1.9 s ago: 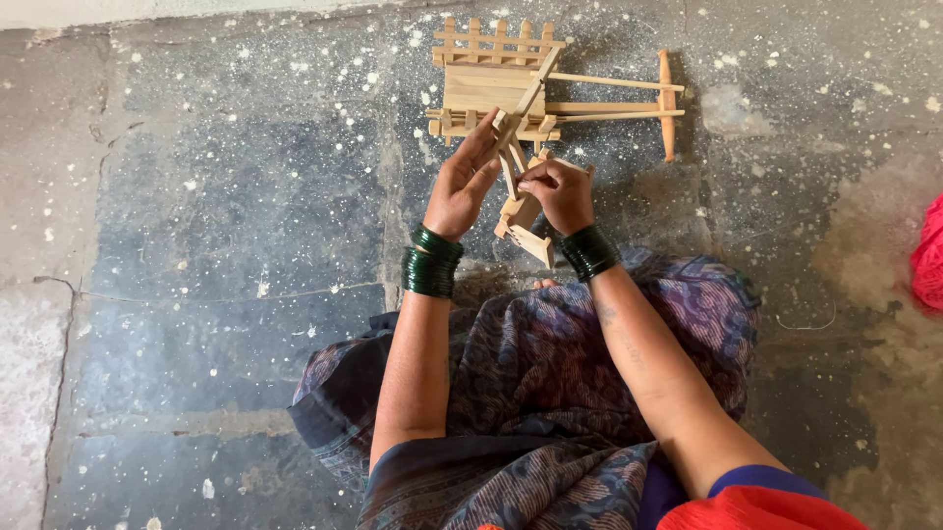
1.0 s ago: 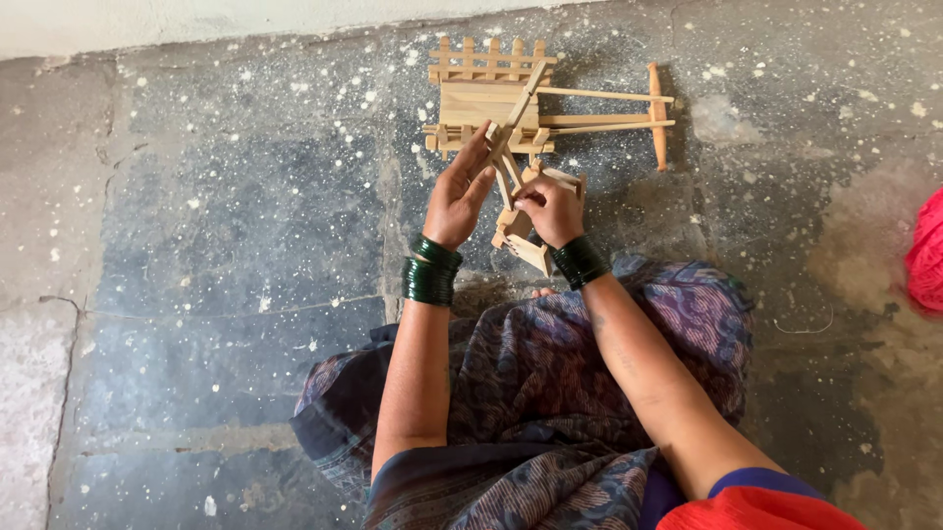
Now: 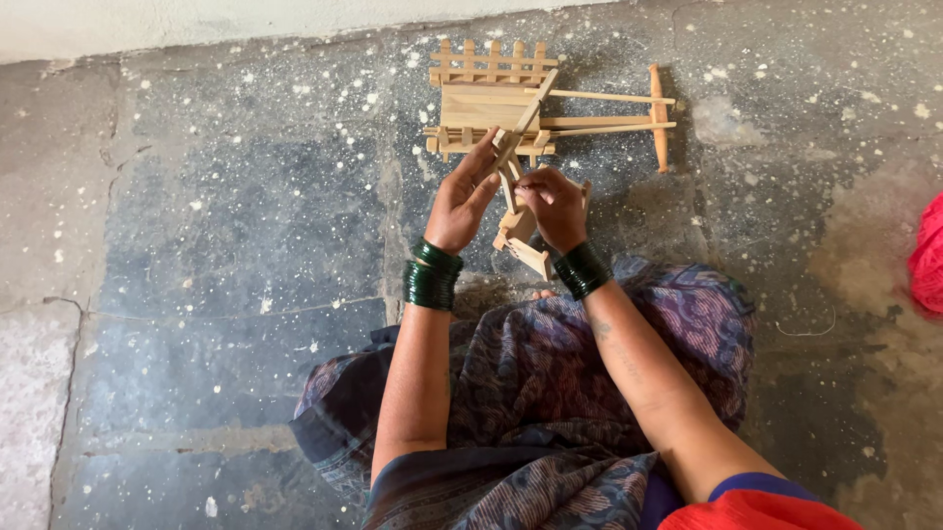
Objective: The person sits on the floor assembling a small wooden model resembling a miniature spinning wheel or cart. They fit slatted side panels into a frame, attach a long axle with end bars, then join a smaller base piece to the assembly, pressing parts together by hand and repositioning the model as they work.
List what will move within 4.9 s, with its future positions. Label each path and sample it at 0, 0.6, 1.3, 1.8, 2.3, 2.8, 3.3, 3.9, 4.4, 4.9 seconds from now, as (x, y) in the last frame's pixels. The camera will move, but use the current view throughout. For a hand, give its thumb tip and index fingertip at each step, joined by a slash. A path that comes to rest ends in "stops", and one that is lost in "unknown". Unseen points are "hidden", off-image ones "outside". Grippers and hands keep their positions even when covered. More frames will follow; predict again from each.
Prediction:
small dark brown piece of sandpaper: (519, 188) (540, 159) hidden hidden (509, 164) (513, 172) (516, 181) (500, 212) (498, 217) (500, 197)
left hand: (499, 179)/(489, 129) (502, 184)/(496, 140) (513, 183)/(504, 137) (516, 187)/(506, 136) (483, 160)/(497, 135) (470, 157)/(496, 133) (481, 162)/(502, 136) (462, 160)/(481, 124) stops
right hand: (522, 188)/(521, 187) (546, 165)/(545, 163) (532, 150)/(524, 157) (536, 158)/(529, 161) (526, 165)/(518, 161) (516, 173)/(514, 168) (528, 177)/(527, 175) (514, 204)/(513, 207) (499, 220)/(497, 217) (512, 189)/(511, 194)

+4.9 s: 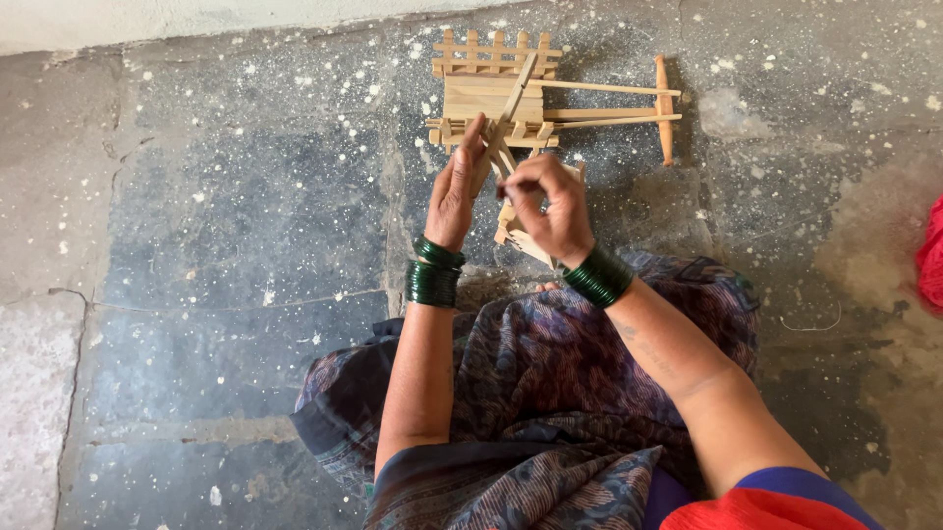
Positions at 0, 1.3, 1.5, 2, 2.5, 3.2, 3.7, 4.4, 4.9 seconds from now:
small dark brown piece of sandpaper: (502, 190) (553, 137) (542, 138) (542, 137) (539, 144) (538, 147) (558, 114) (506, 154) (519, 148)
left hand: (458, 153)/(476, 119) (493, 162)/(509, 128) (491, 162)/(506, 129) (494, 163)/(507, 129) (494, 164)/(506, 130) (501, 168)/(504, 129) (505, 175)/(500, 134) stops
right hand: (515, 182)/(513, 187) (558, 142)/(564, 137) (550, 142)/(557, 141) (553, 145)/(549, 139) (550, 145)/(546, 139) (549, 143)/(547, 140) (566, 112)/(567, 110) (525, 150)/(513, 148) (532, 144)/(522, 146)

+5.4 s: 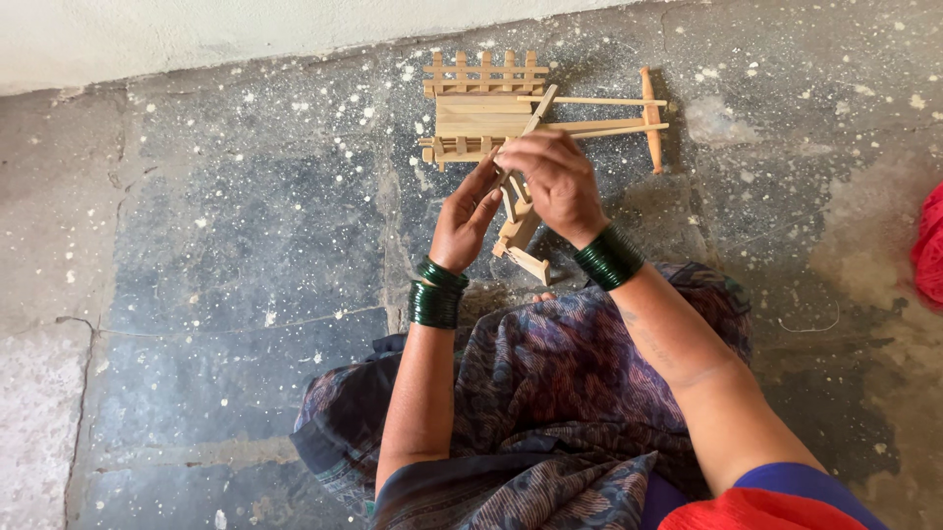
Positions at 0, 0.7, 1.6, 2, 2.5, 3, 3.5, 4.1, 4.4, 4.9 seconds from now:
left hand: (500, 193)/(491, 152) (501, 193)/(473, 136) (504, 193)/(492, 147) (503, 194)/(494, 148) (505, 192)/(490, 143) (506, 191)/(486, 135) (504, 191)/(475, 134) (508, 194)/(496, 145) (504, 193)/(494, 150) (499, 195)/(489, 151)

